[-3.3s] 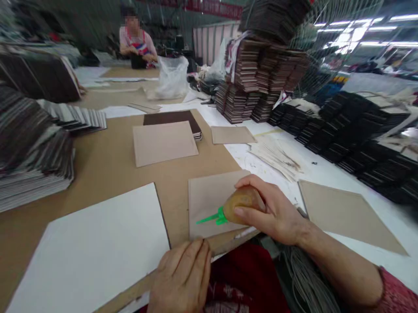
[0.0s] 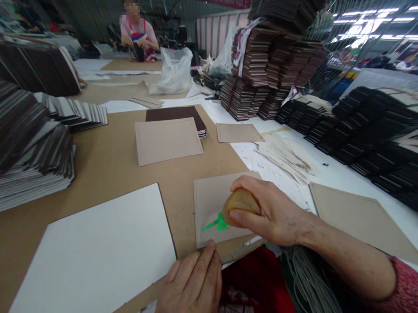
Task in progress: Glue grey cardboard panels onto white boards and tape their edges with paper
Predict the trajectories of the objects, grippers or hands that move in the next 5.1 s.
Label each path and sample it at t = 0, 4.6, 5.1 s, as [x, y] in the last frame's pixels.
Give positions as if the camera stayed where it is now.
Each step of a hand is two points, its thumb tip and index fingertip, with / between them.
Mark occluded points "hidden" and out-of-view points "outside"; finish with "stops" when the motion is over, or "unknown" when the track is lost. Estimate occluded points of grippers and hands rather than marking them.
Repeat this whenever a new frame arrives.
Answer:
glue bottle with green nozzle: [239, 207] [312, 183] [346, 218]
right hand: [234, 214]/[234, 199] [311, 184]/[311, 177] [340, 218]/[340, 206]

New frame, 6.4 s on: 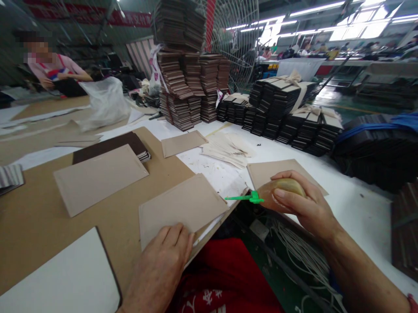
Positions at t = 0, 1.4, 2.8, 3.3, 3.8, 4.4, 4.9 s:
glue bottle with green nozzle: [278, 194] [327, 185] [268, 187] [258, 190] [249, 186] [231, 171] [219, 160]
grey cardboard panel: [182, 211] [202, 133] [234, 145] stops
left hand: [177, 243]/[190, 235] [189, 149]/[192, 148] [187, 244]/[193, 232] [176, 250]/[192, 234] [176, 249]/[192, 234] [179, 245]/[193, 234] [182, 244]/[193, 233]
right hand: [276, 190]/[276, 181] [337, 177]/[321, 172] [263, 188]/[265, 177] [252, 192]/[254, 182] [242, 190]/[245, 179] [228, 174]/[230, 167] [217, 162]/[219, 157]

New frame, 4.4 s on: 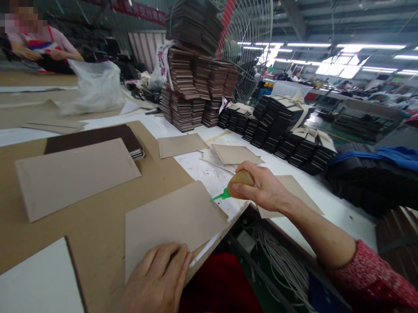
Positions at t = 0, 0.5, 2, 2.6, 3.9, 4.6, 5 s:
glue bottle with green nozzle: [240, 183] [226, 170] [170, 181] [148, 189] [157, 211] [162, 225] [163, 230]
left hand: [174, 266]/[190, 251] [176, 264]/[189, 250] [183, 263]/[190, 250] [184, 259]/[190, 247] [180, 274]/[186, 255] [129, 302]/[135, 289] [83, 277]/[124, 245]
right hand: [237, 186]/[238, 179] [224, 172]/[226, 166] [166, 184]/[171, 177] [143, 195]/[150, 183] [151, 217]/[156, 206] [153, 234]/[157, 217] [155, 239]/[158, 221]

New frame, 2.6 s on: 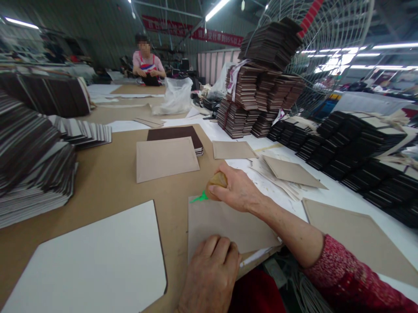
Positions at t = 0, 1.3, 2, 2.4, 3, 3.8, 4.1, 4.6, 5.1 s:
glue bottle with green nozzle: [216, 184] [224, 205] [229, 219] [231, 224] [232, 234] [231, 230] [232, 234] [227, 207] [220, 194]
left hand: [234, 259]/[239, 250] [231, 271]/[235, 255] [197, 271]/[201, 263] [166, 235]/[188, 223] [169, 233]/[191, 226] [169, 235]/[191, 227] [168, 235]/[191, 227] [163, 240]/[186, 228] [200, 269]/[210, 262]
right hand: [213, 188]/[217, 180] [220, 209]/[222, 200] [223, 224]/[224, 210] [225, 228]/[226, 214] [225, 239]/[226, 223] [225, 236]/[226, 221] [226, 242]/[227, 227] [223, 209]/[226, 201] [217, 197]/[220, 189]

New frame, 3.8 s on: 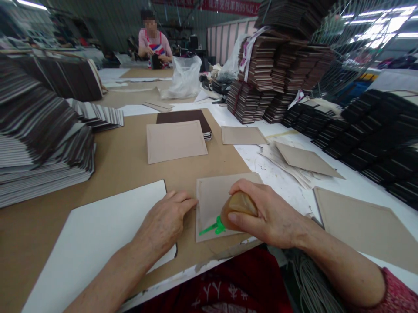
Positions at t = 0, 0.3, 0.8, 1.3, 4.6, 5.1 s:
glue bottle with green nozzle: [238, 210] [239, 213] [235, 188] [228, 176] [258, 165] [339, 193]
grey cardboard panel: [227, 205] [227, 205] [227, 205] [227, 205] [227, 205] [247, 200]
left hand: [178, 211]/[199, 206] [178, 211]/[198, 205] [174, 214]/[194, 207] [207, 241]/[216, 237] unknown
right hand: [231, 214]/[233, 201] [232, 219]/[233, 206] [230, 190]/[233, 183] [225, 178]/[228, 171] [255, 165]/[259, 162] [339, 184]/[336, 183]

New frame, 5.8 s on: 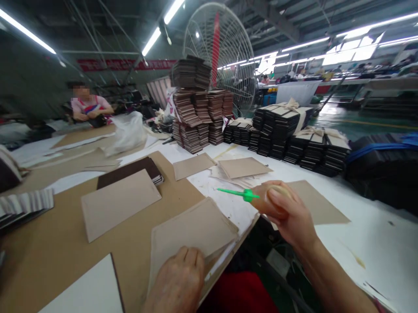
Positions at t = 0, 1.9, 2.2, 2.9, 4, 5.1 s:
glue bottle with green nozzle: [270, 198] hidden hidden hidden [280, 215] [279, 207]
grey cardboard panel: [191, 237] [333, 144] [371, 143] [392, 155] stops
grey cardboard panel: hidden hidden hidden [348, 207] [348, 207] [189, 239]
left hand: [192, 267]/[200, 265] [400, 146]/[385, 153] outside outside [220, 249]/[213, 249] [210, 236]/[210, 237]

